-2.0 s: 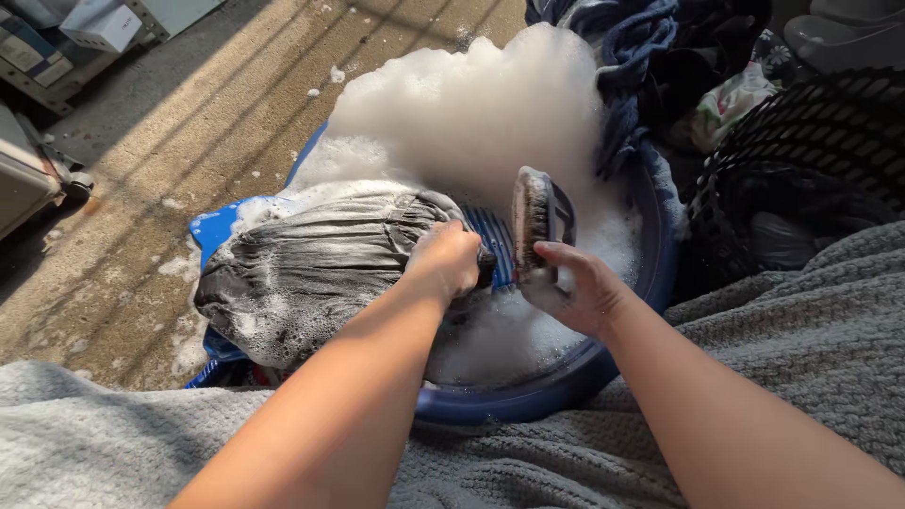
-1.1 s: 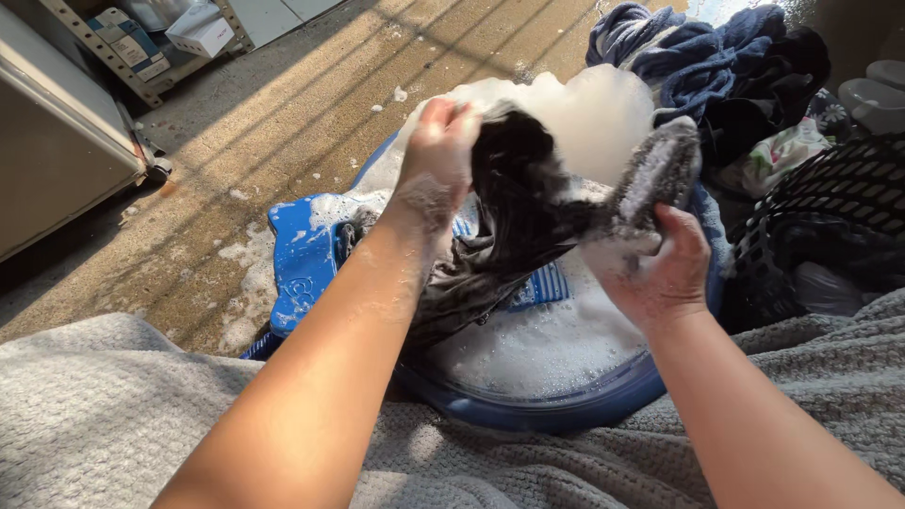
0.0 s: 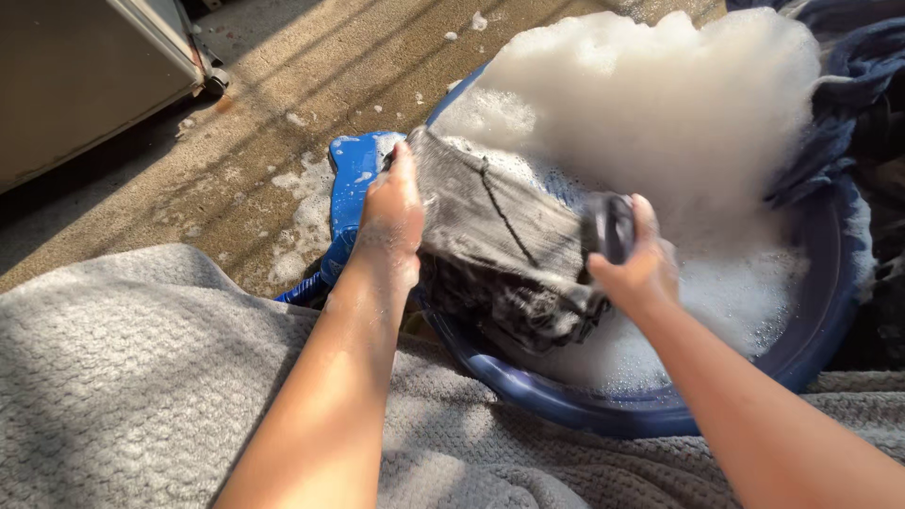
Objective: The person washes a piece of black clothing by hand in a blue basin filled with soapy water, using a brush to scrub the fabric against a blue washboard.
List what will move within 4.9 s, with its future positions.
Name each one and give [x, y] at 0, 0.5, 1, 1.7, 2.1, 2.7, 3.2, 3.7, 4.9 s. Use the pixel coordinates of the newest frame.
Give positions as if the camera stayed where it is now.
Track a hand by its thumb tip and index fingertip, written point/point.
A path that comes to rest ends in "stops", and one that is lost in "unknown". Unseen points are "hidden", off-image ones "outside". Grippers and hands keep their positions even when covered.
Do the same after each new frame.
black garment: [502, 247] [510, 244] [493, 252] [487, 249] [562, 267] [496, 248] [601, 265] [658, 187] [747, 181]
scrub brush: [608, 238] [676, 249] [685, 272] [693, 269] [677, 319] stops
left hand: [391, 149]/[414, 171] [515, 225]/[497, 218] [529, 343]/[547, 320] [561, 316]/[564, 306] [610, 198]/[616, 207] [604, 198]/[615, 237] [513, 292]/[540, 229] [532, 152]/[537, 128] unknown
right hand: [593, 265]/[644, 197] [656, 277]/[654, 261] [667, 276]/[671, 275] [655, 291]/[730, 263] [599, 292]/[585, 271] [616, 140]/[616, 162] [773, 130]/[764, 151] [834, 113]/[802, 129] [627, 270]/[628, 265]

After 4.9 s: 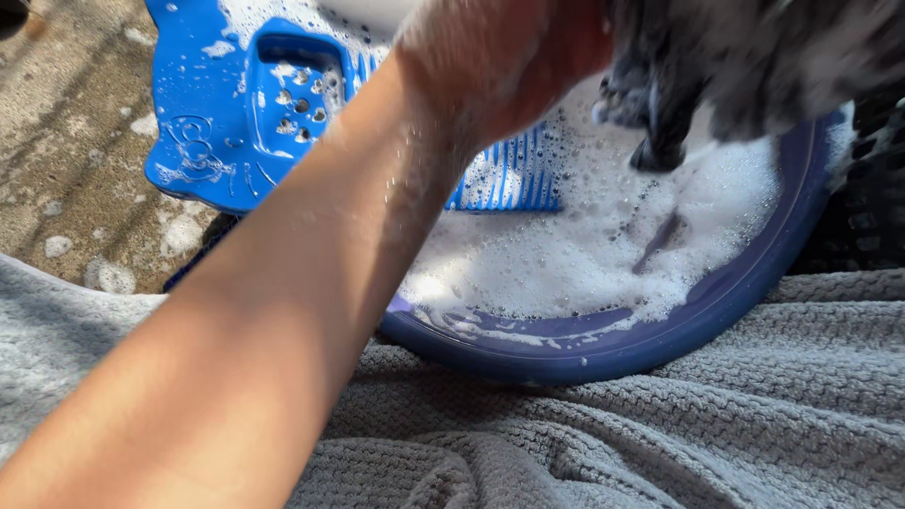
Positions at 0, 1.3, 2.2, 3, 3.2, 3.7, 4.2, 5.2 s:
black garment: [721, 64] [445, 181] [431, 177] [423, 163] [396, 157] [376, 163] [347, 158] [358, 159]
scrub brush: [651, 238] hidden hidden hidden [607, 246] [580, 140] [530, 137] [481, 138]
right hand: [586, 194]/[587, 187] [565, 233]/[578, 194] [632, 94]/[634, 104] [581, 214]/[612, 218] [620, 202]/[668, 204] [537, 162]/[546, 143] [477, 157]/[528, 92] [434, 173]/[455, 96]

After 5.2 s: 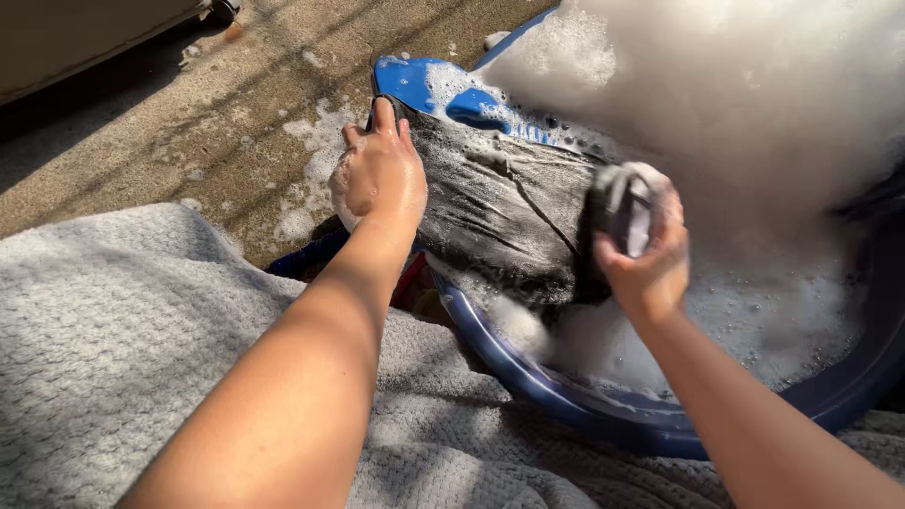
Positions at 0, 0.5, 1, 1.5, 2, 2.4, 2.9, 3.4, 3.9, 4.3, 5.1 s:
black garment: [502, 205] [523, 205] [505, 210] [503, 198] [499, 197] [513, 223] [507, 227] [496, 209] [510, 209] [537, 213] [498, 213]
scrub brush: [625, 212] [650, 311] [554, 161] [522, 131] [525, 157] [496, 134] [490, 117] [575, 159] [587, 183] [748, 242] [653, 244]
left hand: [390, 127]/[370, 116] [395, 128]/[372, 123] [408, 142]/[394, 130] [414, 136]/[407, 122] [408, 122]/[393, 136] [406, 153]/[396, 141] [402, 157]/[394, 154] [407, 155]/[392, 154] [414, 151]/[398, 147] [411, 141]/[396, 144] [586, 324]/[563, 327]
right hand: [585, 235]/[625, 176] [651, 298]/[707, 303] [534, 187]/[552, 130] [527, 178]/[554, 101] [521, 209]/[553, 132] [501, 174]/[545, 98] [491, 159]/[541, 96] [551, 201]/[606, 142] [573, 227]/[641, 169] [711, 266]/[802, 234] [646, 274]/[655, 247]

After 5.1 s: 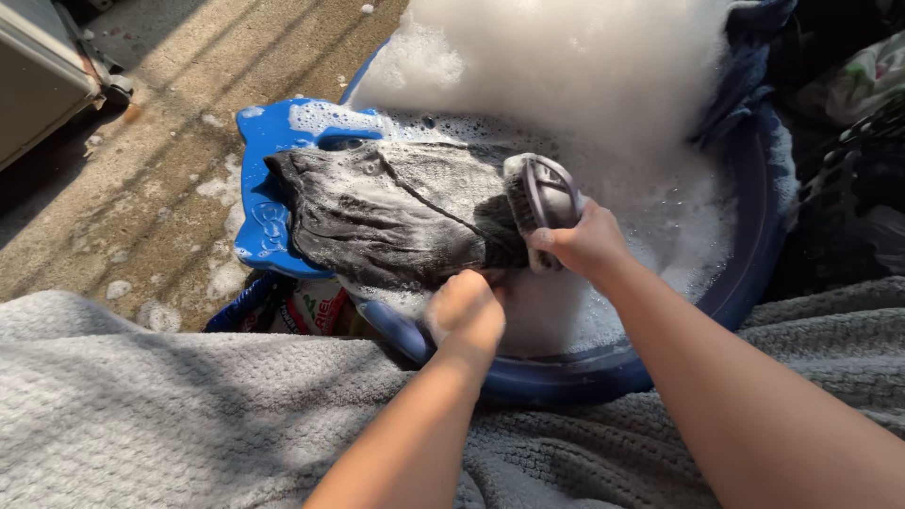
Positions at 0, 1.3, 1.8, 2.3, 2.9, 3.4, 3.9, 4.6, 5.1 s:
black garment: [403, 212] [455, 257] [444, 254] [432, 225] [444, 224] [447, 223] [451, 222] [439, 246] [444, 239]
scrub brush: [540, 209] [405, 174] [421, 183] [459, 190] [562, 183] [575, 179] [579, 179] [437, 193] [448, 204]
left hand: [504, 295]/[486, 303] [405, 202]/[401, 194] [400, 205]/[395, 190] [405, 205]/[391, 194] [407, 203]/[389, 193] [407, 206]/[389, 196] [409, 212]/[391, 200] [404, 208]/[392, 194] [415, 209]/[400, 198]
right hand: [538, 237]/[546, 212] [433, 214]/[457, 134] [445, 216]/[447, 140] [458, 222]/[464, 157] [528, 199]/[558, 143] [551, 206]/[595, 143] [542, 197]/[585, 138] [462, 215]/[487, 147] [480, 203]/[504, 159]

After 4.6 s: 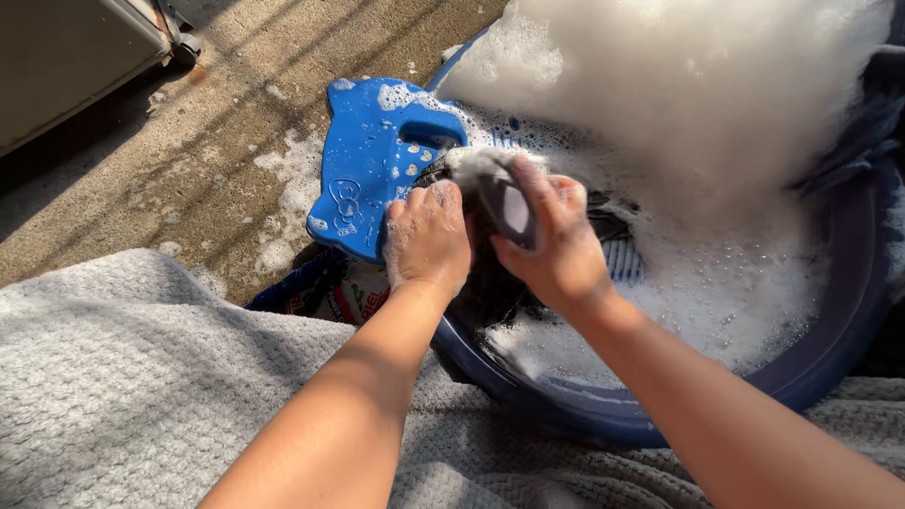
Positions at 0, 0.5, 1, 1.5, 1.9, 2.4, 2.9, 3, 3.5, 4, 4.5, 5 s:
black garment: [498, 262] [506, 256] [520, 252] [518, 272] [571, 329] [548, 303] [550, 276] [542, 243] [530, 204] [478, 235] [541, 247] [608, 301]
scrub brush: [506, 205] [522, 221] [652, 240] [561, 338] [846, 246] [618, 336] [857, 186] outside [317, 128] [642, 228] [633, 225] hidden
left hand: [466, 216]/[455, 198] [479, 219]/[464, 204] [482, 233]/[426, 205] [477, 238]/[462, 238] [388, 184]/[412, 183] [539, 266]/[535, 280] [255, 135]/[282, 157] [220, 104]/[255, 125] [308, 154]/[271, 148] [326, 166]/[314, 196] [464, 163]/[436, 157] [564, 333]/[556, 328]
right hand: [530, 233]/[571, 163] [559, 226]/[591, 181] [650, 245]/[640, 246] [537, 366]/[540, 342] [902, 256]/[789, 245] [606, 363]/[589, 332] [849, 258]/[856, 197] [886, 234]/outside [345, 187]/[371, 66] [613, 250]/[697, 190] [626, 263]/[637, 237] [696, 348]/[698, 323]

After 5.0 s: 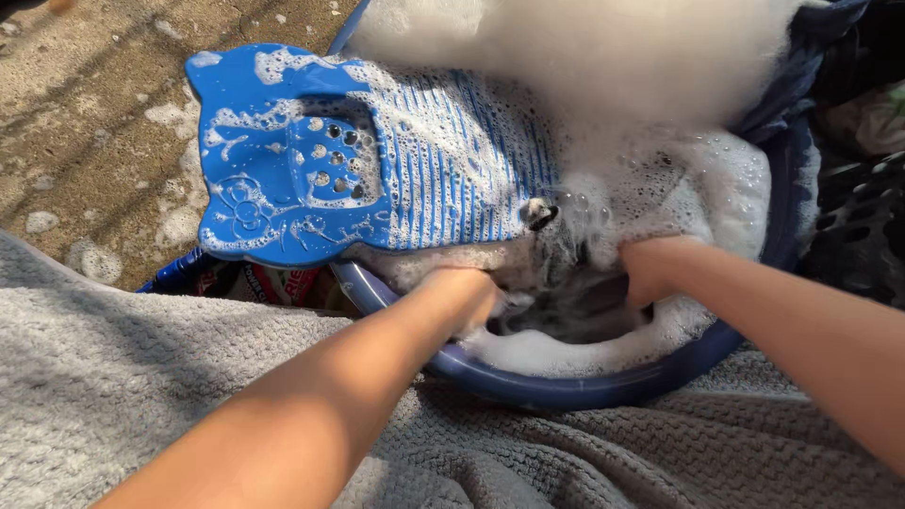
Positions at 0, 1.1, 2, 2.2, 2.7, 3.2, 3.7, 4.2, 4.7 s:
black garment: [554, 269] [532, 284] [446, 195] [436, 183] [414, 198] [476, 198] [428, 192] [599, 182] [494, 193]
scrub brush: hidden [772, 146] [624, 187] [396, 99] [529, 112] [701, 210] [652, 235] outside [286, 136]
left hand: [508, 305]/[501, 299] [186, 89]/[257, 128] [234, 108]/[219, 145] [246, 106]/[232, 150] [244, 136]/[215, 153] [271, 125]/[190, 73] [533, 161]/[524, 157] [371, 40]/[389, 60] [273, 147]/[181, 125]
right hand: [638, 313]/[641, 287] [804, 175]/[769, 181] [571, 167]/[617, 123] [413, 164]/[470, 65] [496, 158]/[566, 94] [658, 226]/[730, 205] [644, 232]/[635, 242] outside/[890, 76] [332, 196]/[357, 88]

